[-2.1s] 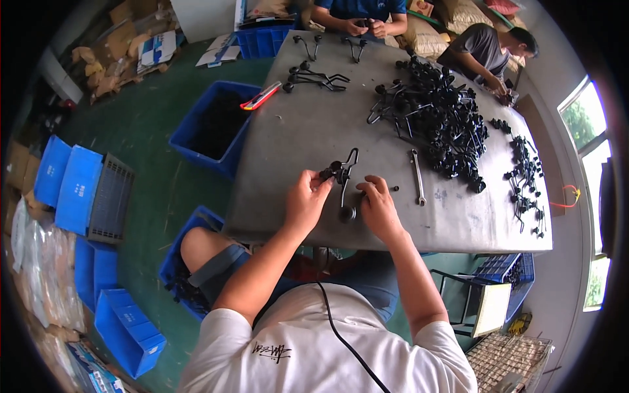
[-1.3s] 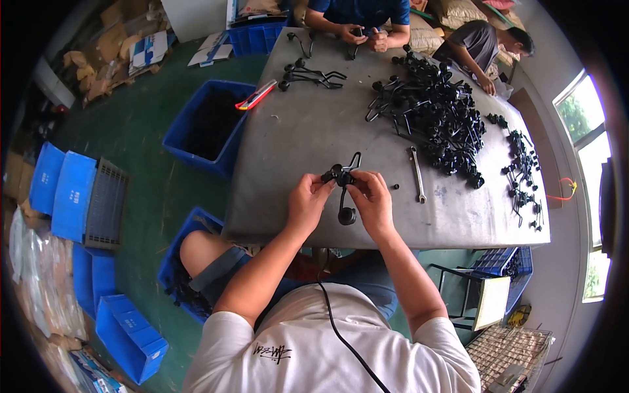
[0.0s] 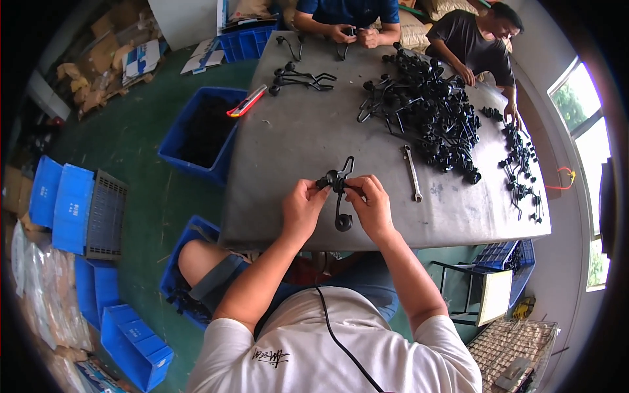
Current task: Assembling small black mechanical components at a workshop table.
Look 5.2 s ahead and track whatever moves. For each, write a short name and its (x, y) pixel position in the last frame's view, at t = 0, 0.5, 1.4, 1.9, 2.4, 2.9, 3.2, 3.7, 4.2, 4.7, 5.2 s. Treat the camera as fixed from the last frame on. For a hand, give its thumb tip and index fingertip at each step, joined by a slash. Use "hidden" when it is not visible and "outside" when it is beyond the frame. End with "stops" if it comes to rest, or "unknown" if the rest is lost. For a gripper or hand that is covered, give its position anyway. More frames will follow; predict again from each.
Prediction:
black wire arm with clamp joint: (339, 186) (338, 186) (339, 188) (334, 182) (332, 184) (335, 184) (337, 184) (336, 184) (331, 177) (149, 228) hidden
silver combination wrench: (413, 173) (413, 173) (413, 173) (412, 168) (394, 192) (379, 177) (383, 165) (361, 220) (365, 149) (399, 193) (399, 193)
left hand: (327, 188)/(319, 187) (326, 188)/(318, 187) (328, 192)/(319, 185) (325, 192)/(316, 183) (321, 195)/(311, 183) (321, 196)/(313, 182) (323, 196)/(315, 183) (324, 196)/(316, 182) (322, 195)/(314, 179) (149, 236)/(139, 231) (172, 268)/(164, 266)
right hand: (347, 191)/(348, 184) (345, 188)/(351, 186) (348, 186)/(353, 192) (402, 170)/(410, 166) (381, 196)/(382, 194) (360, 181)/(361, 179) (380, 159)/(374, 164) (353, 210)/(355, 203) (353, 153)/(353, 163) (413, 165)/(417, 165) (405, 151)/(403, 145)

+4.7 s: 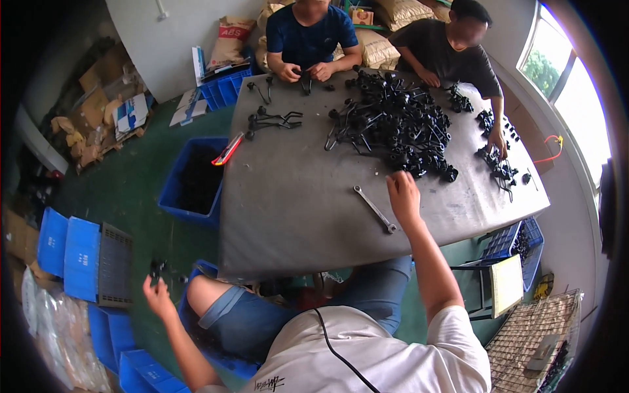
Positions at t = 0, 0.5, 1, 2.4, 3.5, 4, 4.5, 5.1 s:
black forked wire arm: hidden hidden (379, 112) (263, 204) stops
black forked wire arm: hidden (363, 161) (353, 178) stops
black plastic clamp joint: hidden hidden hidden (324, 220) (332, 215) (337, 217) (332, 219) (330, 215)
small black nut: hidden hidden hidden hidden hidden hidden (347, 216) (349, 203)
left hand: (159, 279)/(149, 275) (183, 309)/(176, 308) (231, 238)/(221, 225) (320, 232)/(310, 212) (328, 221)/(327, 206) (331, 223)/(333, 205) (327, 225)/(328, 206) (325, 224)/(325, 201)
right hand: (387, 180)/(392, 179) (381, 168)/(378, 163) (381, 139)/(373, 130) (341, 223)/(346, 219) (343, 219)/(347, 217) (346, 218)/(349, 213) (345, 222)/(346, 212) (350, 220)/(353, 201)

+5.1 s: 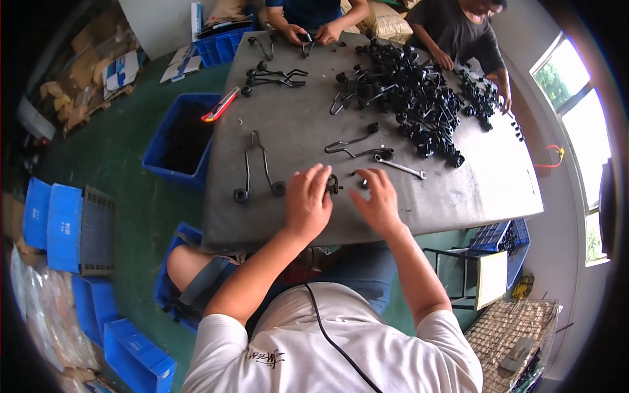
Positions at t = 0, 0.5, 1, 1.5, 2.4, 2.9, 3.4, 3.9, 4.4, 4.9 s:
black forked wire arm: (258, 167) (263, 162) (308, 183) stops
black plastic clamp joint: (332, 184) (327, 182) (321, 179) (312, 178) (304, 177) (305, 176) (303, 177) (303, 175) (304, 173) (299, 176)
black plastic clamp cap: (364, 184) (364, 184) (364, 184) (364, 184) (364, 184) (364, 184) (364, 184) (380, 173) (366, 167) (316, 175)
left hand: (325, 193)/(329, 168) (256, 181)/(247, 164) (305, 205)/(296, 186) (296, 171)/(294, 174) (297, 188)/(290, 172) (300, 188)/(296, 169) (305, 192)/(307, 163) (302, 192)/(303, 167) stops
right hand: (352, 191)/(359, 171) (335, 190)/(331, 168) (334, 183)/(326, 165) (322, 184)/(310, 167) (317, 181)/(307, 163) (316, 181)/(306, 164) (310, 181)/(311, 165) (378, 179)/(386, 168) (366, 167)/(369, 159) (315, 173)/(317, 169)

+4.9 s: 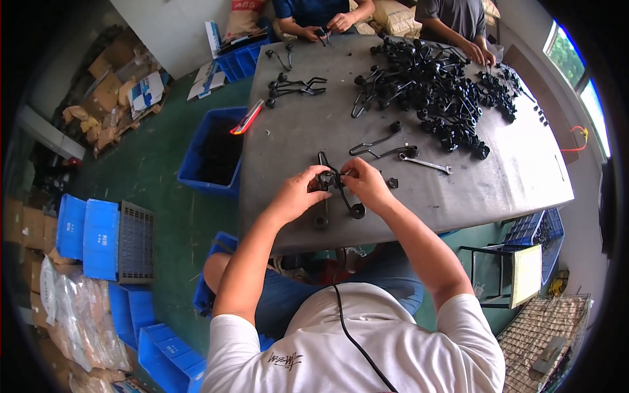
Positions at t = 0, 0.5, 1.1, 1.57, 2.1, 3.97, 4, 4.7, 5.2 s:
black forked wire arm: (332, 190) (332, 190) (332, 184) (331, 182) (334, 188) (344, 198) stops
black plastic clamp joint: (325, 181) (325, 180) (325, 177) (326, 174) (328, 180) (337, 189) stops
small black nut: (379, 173) (379, 173) (379, 173) (379, 173) (379, 173) (352, 194) stops
black plastic clamp cap: (392, 183) (392, 183) (394, 182) (376, 195) (368, 193) hidden hidden hidden hidden
left hand: (327, 196)/(326, 170) (329, 194)/(320, 167) (325, 193)/(308, 184) (321, 184)/(309, 179) (322, 189)/(314, 190) (332, 197)/(325, 199) stops
right hand: (341, 177)/(343, 173) (332, 181)/(338, 171) (390, 188)/(397, 175) (374, 195)/(377, 193) (364, 199)/(367, 189) (356, 200)/(355, 190) (354, 200)/(354, 189) (353, 202)/(352, 194) (355, 203)/(356, 195)

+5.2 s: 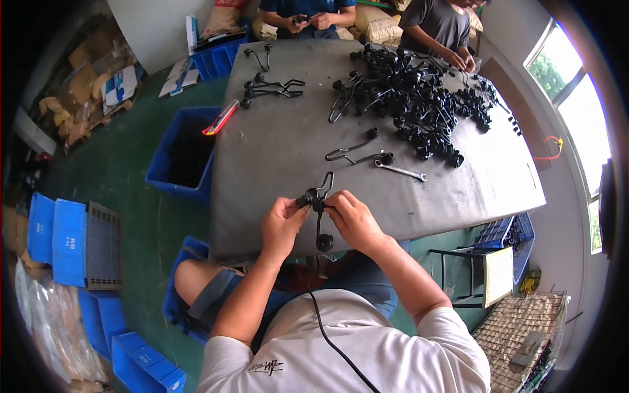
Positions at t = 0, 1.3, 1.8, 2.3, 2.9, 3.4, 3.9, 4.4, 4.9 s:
silver combination wrench: (401, 170) (401, 170) (401, 170) (366, 182) (339, 223) (364, 187) (335, 172) hidden hidden
black forked wire arm: (319, 207) (319, 208) (315, 211) (298, 202) (304, 203) (304, 202) (302, 201) (150, 257) (219, 336)
black plastic clamp joint: (313, 198) (312, 200) (307, 201) (292, 195) (298, 195) (298, 194) (297, 193) (147, 251) hidden
small black nut: (326, 205) (326, 203) (324, 209) (307, 202) (316, 201) (315, 199) (314, 196) hidden hidden
left hand: (308, 207)/(300, 208) (307, 210)/(299, 208) (303, 212)/(291, 204) (290, 212)/(274, 197) (293, 215)/(281, 196) (294, 216)/(284, 196) (295, 217)/(286, 197) (159, 263)/(145, 260) (231, 333)/(219, 335)
right hand: (329, 211)/(330, 203) (326, 203)/(334, 207) (325, 204)/(324, 221) (374, 194)/(371, 185) (332, 216)/(329, 211) (350, 187)/(349, 185) (331, 173)/(328, 179) (422, 182)/(432, 166) (361, 142)/(359, 128)

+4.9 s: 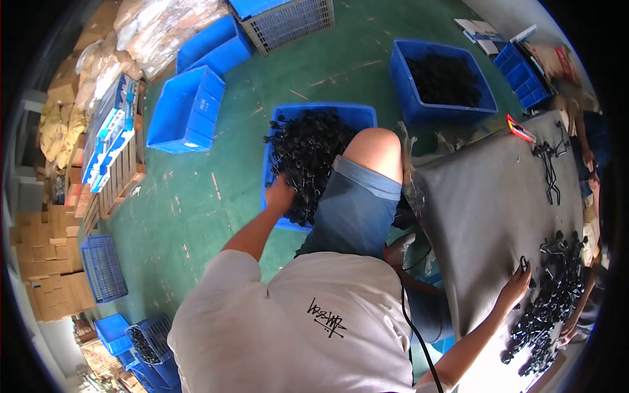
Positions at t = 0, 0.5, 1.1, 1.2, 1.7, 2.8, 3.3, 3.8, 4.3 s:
black forked wire arm: (524, 269) (530, 273) (494, 231) (496, 227) (527, 247) stops
black plastic clamp joint: hidden hidden hidden hidden (517, 319) (492, 278) stops
left hand: (292, 188)/(283, 176) (345, 93)/(342, 83) (474, 228)/(493, 212) (469, 218)/(485, 208) (474, 216)/(489, 207) (488, 272)/(507, 275) (488, 267)/(506, 266) stops
right hand: (521, 268)/(530, 262) (551, 286)/(551, 268) (504, 262)/(517, 260) (498, 293)/(513, 291) (512, 313)/(523, 320) (493, 283)/(493, 284) (493, 288)/(497, 287) (493, 291)/(501, 290) (491, 292)/(503, 289)

